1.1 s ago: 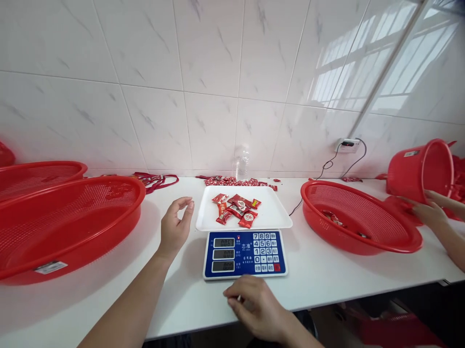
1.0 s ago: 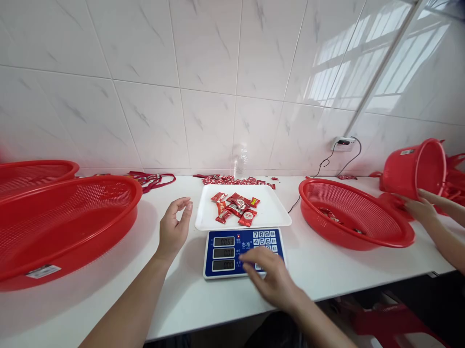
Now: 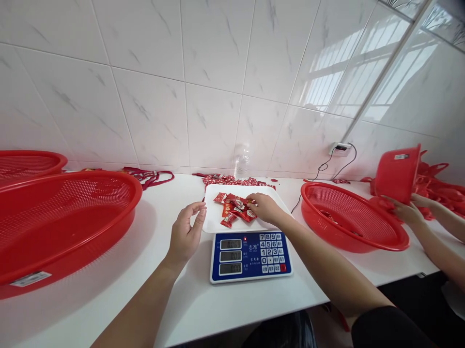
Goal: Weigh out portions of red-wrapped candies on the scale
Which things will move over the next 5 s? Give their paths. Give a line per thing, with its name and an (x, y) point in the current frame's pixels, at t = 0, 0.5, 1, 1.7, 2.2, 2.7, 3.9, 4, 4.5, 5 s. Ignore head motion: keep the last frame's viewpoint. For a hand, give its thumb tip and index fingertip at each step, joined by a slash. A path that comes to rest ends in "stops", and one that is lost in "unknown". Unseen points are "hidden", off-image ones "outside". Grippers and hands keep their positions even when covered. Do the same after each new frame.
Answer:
red and white patterned candy: (221, 198) (218, 201) (231, 203) (210, 213) (187, 211) stops
handful of red-wrapped candies: (244, 210) (241, 216) (251, 216) (252, 211) (253, 208) (246, 209) (253, 206) (253, 206) (245, 203) (238, 207)
small bunch of red and orange candies: (229, 215) (229, 215) (229, 215) (229, 215) (229, 215) (237, 213) (234, 207) (234, 207) (233, 208) (231, 209)
left hand: (204, 211)/(205, 205) (201, 210)/(203, 205) (203, 211)/(206, 206) (208, 214)/(205, 208) (186, 204)/(186, 203) stops
right hand: (248, 202)/(247, 201) (213, 210)/(213, 198) (232, 200)/(226, 201) (225, 207)/(224, 202) (261, 219)/(261, 215) (243, 219)/(242, 211) (247, 180)/(245, 170) (253, 187)/(251, 181) (236, 209)/(237, 192) (224, 207)/(226, 196)

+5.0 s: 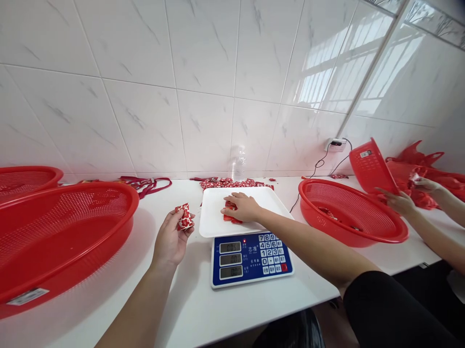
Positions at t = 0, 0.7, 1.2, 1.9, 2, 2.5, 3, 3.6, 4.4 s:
handful of red-wrapped candies: (236, 210) (248, 208) (244, 203) (252, 205) (252, 205) (249, 205) (242, 208) (240, 207) (249, 212)
right hand: (222, 211)/(224, 200) (246, 198)/(244, 192) (237, 204)/(240, 196) (251, 191)/(252, 190) (250, 193)/(251, 192) (242, 215)/(242, 198) (232, 218)/(235, 194) (234, 211)/(233, 200) (277, 227)/(271, 219)

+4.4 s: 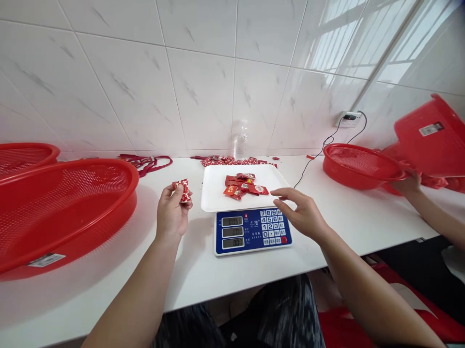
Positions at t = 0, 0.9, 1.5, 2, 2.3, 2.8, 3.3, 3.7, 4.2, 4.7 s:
red and white patterned candy: (184, 192) (179, 192) (180, 185) (219, 201) (211, 195) (207, 191) (209, 192) (221, 200) (238, 177) (236, 183)
handful of red-wrapped candies: (251, 186) (251, 186) (251, 186) (251, 186) (238, 185) (248, 185) (247, 184) (248, 188) stops
left hand: (185, 185)/(179, 187) (176, 183)/(177, 187) (191, 188)/(182, 182) (219, 207)/(219, 199) (212, 202)/(213, 193) (205, 198)/(203, 185) (206, 198)/(206, 190) (215, 205)/(219, 198) (203, 196)/(200, 186) (202, 195)/(200, 187)
right hand: (276, 202)/(270, 194) (298, 226)/(300, 217) (258, 185)/(253, 181) (223, 203)/(221, 203) (239, 183)/(233, 185) (255, 194)/(249, 186) (254, 191)/(251, 188) (228, 205)/(225, 200) (244, 173)/(244, 179) (242, 176)/(242, 178)

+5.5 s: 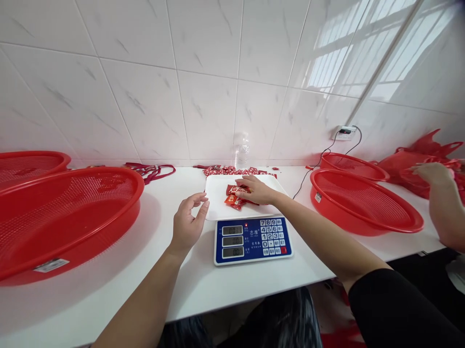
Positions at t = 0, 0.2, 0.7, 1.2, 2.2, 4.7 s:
handful of red-wrapped candies: (246, 195) (243, 197) (240, 197) (254, 185) hidden hidden
left hand: (207, 204)/(205, 196) (207, 203)/(205, 195) (208, 204)/(208, 197) (206, 203)/(205, 197) (208, 203)/(207, 198) (159, 221)/(162, 213)
right hand: (236, 194)/(235, 183) (231, 202)/(229, 188) (229, 200)/(230, 193) (243, 173)/(245, 178) (300, 174)/(301, 171) (195, 324)/(187, 319)

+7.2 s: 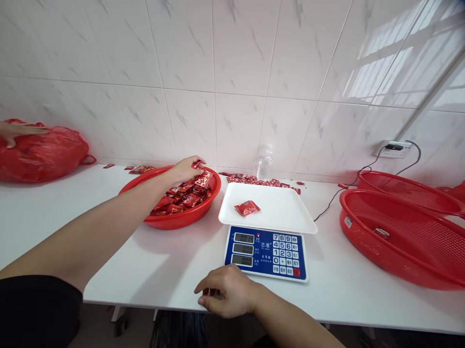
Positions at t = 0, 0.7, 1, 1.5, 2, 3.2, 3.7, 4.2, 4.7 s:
small red and gold candy: (198, 165) (250, 191) stops
small red candy: hidden (240, 174) (235, 197) stops
long dark red foil candy: hidden hidden (236, 177) (216, 210) (207, 266) (200, 278) stops
dark red candy with white label: hidden hidden hidden hidden hidden hidden (188, 180) (210, 194) (233, 209)
left hand: (205, 174)/(206, 166) (243, 183)/(248, 171) (240, 185)/(244, 178) (227, 212)/(234, 204) (215, 266)/(215, 260) unknown
right hand: (201, 305)/(193, 296) (203, 301)/(196, 290) (202, 301)/(196, 291) (200, 296)/(197, 277) (202, 289)/(206, 282) (203, 293)/(213, 292) stops

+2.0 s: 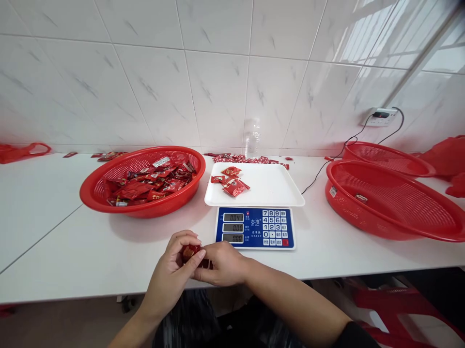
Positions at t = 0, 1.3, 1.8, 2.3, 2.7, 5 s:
long dark red foil candy: (193, 253) (187, 265) (187, 266) (187, 265) (186, 265) (184, 267)
dark red candy with white label: hidden hidden (159, 165) (188, 179) (216, 192) (216, 192)
right hand: (189, 276)/(194, 268) (192, 279)/(202, 276) (192, 279)/(202, 277) (192, 278)/(199, 275) stops

